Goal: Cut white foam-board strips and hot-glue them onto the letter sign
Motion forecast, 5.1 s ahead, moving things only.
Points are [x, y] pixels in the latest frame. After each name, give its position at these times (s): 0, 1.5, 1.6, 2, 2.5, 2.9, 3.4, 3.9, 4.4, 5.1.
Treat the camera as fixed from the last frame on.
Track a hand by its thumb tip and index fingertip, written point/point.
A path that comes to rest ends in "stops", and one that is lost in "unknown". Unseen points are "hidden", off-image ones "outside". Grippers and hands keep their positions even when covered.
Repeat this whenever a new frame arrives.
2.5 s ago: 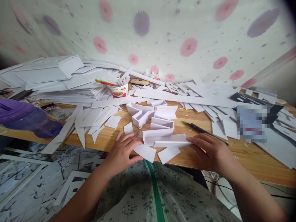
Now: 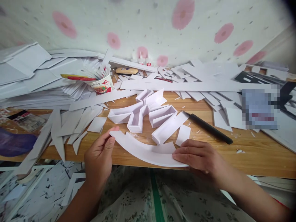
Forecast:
white foam-board strip: [148, 154] [152, 146] [150, 151] [153, 148] [154, 147] [154, 147] [152, 145] [155, 145] [157, 148] outside
left hand: [113, 137]/[115, 129] [127, 136]/[123, 124] unknown
right hand: [185, 162]/[172, 160] [182, 140]/[176, 140] [182, 139]/[175, 138] [183, 141]/[175, 138] [187, 140]/[179, 137] [186, 139]/[179, 136] [185, 138]/[177, 135] [183, 138]/[177, 137] [191, 151]/[188, 141] [196, 174]/[189, 161]

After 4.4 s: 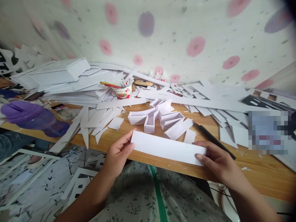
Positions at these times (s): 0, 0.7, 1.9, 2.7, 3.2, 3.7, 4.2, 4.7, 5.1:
white foam-board strip: [167, 148] [109, 175] [106, 203] [86, 204] [85, 218] outside [88, 206] [113, 178] [109, 193]
black utility knife: [214, 139] [214, 139] [140, 191] [118, 188] [121, 185] [121, 179] [125, 174] [125, 176] [133, 186]
left hand: [135, 143]/[135, 130] [101, 181]/[122, 138] outside/[115, 182] outside/[98, 183] outside/[98, 189] outside/[93, 196] [79, 196]/[110, 180] [118, 189]/[112, 162] [113, 211]/[118, 174]
right hand: [197, 155]/[194, 147] [200, 174]/[194, 164] [144, 196]/[142, 197] [121, 194]/[118, 194] [123, 191]/[120, 191] [122, 186]/[121, 187] [109, 187]/[114, 183] [107, 192]/[120, 185] [133, 193]/[134, 193]

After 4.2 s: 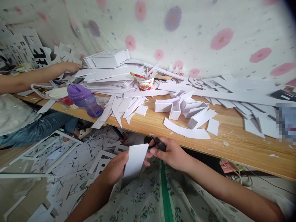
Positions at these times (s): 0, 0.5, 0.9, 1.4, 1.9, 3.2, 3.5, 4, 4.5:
white foam-board strip: [134, 163] [147, 149] [149, 155] [151, 162] [145, 167] [143, 157] stops
black utility knife: [160, 144] [164, 143] [168, 154] [170, 155] [164, 155] [162, 147] [164, 151] [163, 157] [162, 161]
left hand: [129, 153]/[145, 150] [153, 156]/[145, 137] [155, 167]/[154, 144] [155, 175]/[156, 148] [148, 179]/[151, 151] [142, 162]/[147, 152] [146, 166]/[151, 148] [152, 171]/[150, 146] [150, 169]/[148, 145]
right hand: [150, 150]/[152, 150] [154, 150]/[158, 151] [168, 159]/[170, 158] [171, 158]/[172, 157] [165, 159]/[167, 157] [150, 154]/[155, 154] [160, 155]/[157, 153] [166, 159]/[164, 158] [166, 161]/[163, 160]

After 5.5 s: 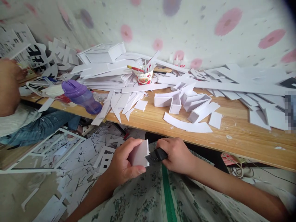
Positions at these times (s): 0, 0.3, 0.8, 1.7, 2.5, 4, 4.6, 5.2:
white foam-board strip: [140, 154] [140, 155] [138, 158] [131, 165] [136, 154] [147, 148] [148, 151] [145, 156]
black utility knife: [159, 155] [159, 155] [158, 151] [151, 152] [157, 143] [162, 148] [162, 148] [162, 141]
left hand: [145, 171]/[143, 143] [144, 173]/[144, 144] [143, 174]/[143, 146] [136, 182]/[136, 150] [143, 161]/[136, 142] [152, 161]/[151, 138] [152, 165]/[152, 140] [149, 170]/[151, 143]
right hand: [163, 155]/[160, 154] [164, 154]/[161, 153] [162, 153]/[160, 152] [155, 155]/[153, 155] [144, 149]/[146, 150] [166, 152]/[162, 150] [167, 150]/[163, 147] [166, 145]/[163, 144]

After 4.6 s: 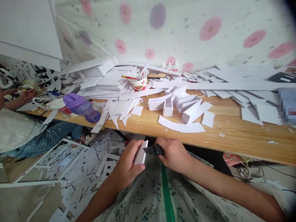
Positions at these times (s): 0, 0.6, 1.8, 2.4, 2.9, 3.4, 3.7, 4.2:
white foam-board strip: [141, 154] [138, 158] [150, 157] [148, 141] [145, 124] [167, 138] [172, 153] [192, 132]
black utility knife: [156, 150] [156, 143] [169, 143] [249, 123] [262, 131] stops
left hand: [144, 166]/[146, 143] [140, 171]/[144, 146] [160, 169]/[157, 148] unknown
right hand: [161, 152]/[158, 150] [161, 147]/[159, 146] [158, 154]/[160, 151] [258, 128]/[251, 118] [229, 133]/[232, 118] [213, 160]/[199, 147] [213, 173]/[193, 167] [231, 141]/[221, 132]

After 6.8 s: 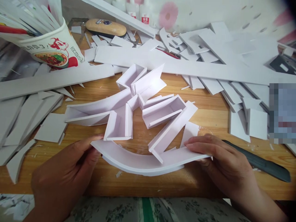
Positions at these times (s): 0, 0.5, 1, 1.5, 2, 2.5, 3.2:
white foam-board strip: [149, 165] [150, 165] [152, 165] [148, 163] [150, 162] [142, 160] [135, 159]
left hand: [95, 148]/[99, 136] [103, 147]/[104, 137] [107, 154]/[104, 139] [107, 152]/[101, 144] [104, 147]/[100, 146] [106, 149]/[102, 146] [103, 152]/[99, 143]
right hand: [198, 154]/[189, 149] [196, 150]/[189, 143] [197, 151]/[189, 145] [196, 150]/[189, 146] [193, 149]/[189, 146] [194, 156]/[175, 148] [187, 159]/[160, 158]

